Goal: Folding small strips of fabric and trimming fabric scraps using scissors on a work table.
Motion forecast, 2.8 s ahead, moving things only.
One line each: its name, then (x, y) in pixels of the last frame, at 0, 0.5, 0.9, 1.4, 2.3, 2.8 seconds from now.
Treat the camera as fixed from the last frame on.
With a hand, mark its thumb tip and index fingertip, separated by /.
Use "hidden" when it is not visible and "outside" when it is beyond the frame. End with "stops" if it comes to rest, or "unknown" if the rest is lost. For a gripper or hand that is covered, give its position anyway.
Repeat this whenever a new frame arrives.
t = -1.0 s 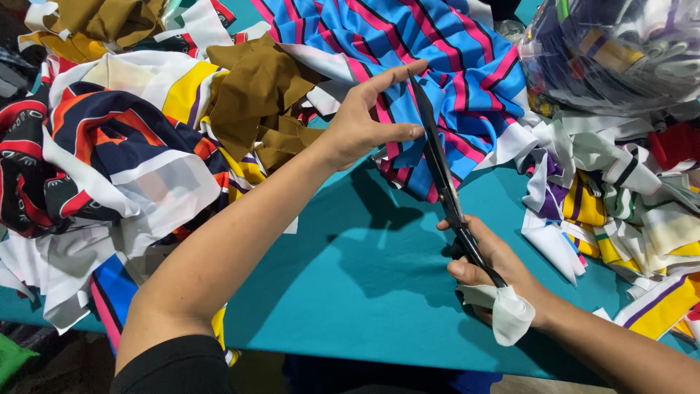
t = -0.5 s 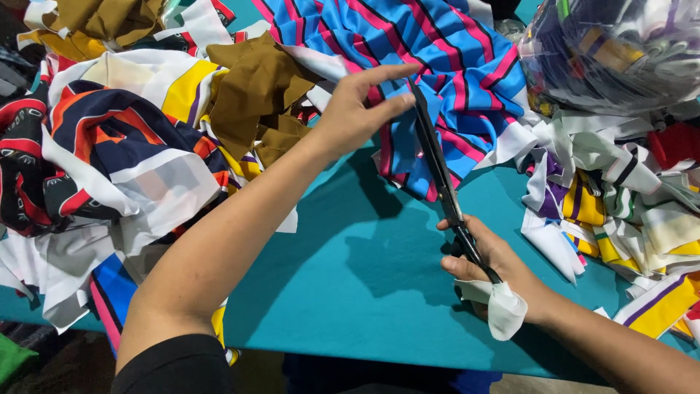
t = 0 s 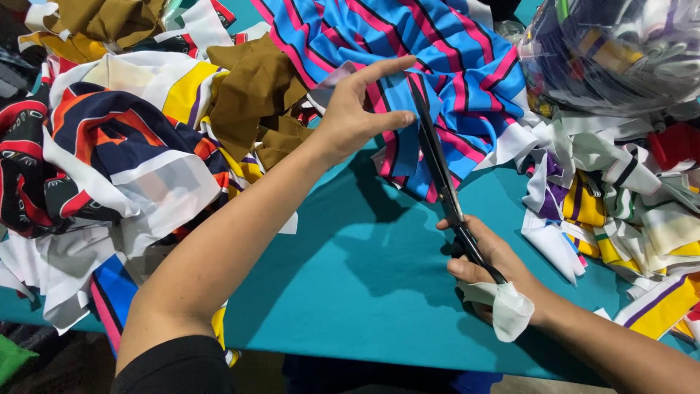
left hand: (415, 117)/(411, 61) (422, 131)/(417, 62) (417, 114)/(418, 65) (422, 131)/(412, 56) (406, 95)/(410, 70) (426, 130)/(420, 63)

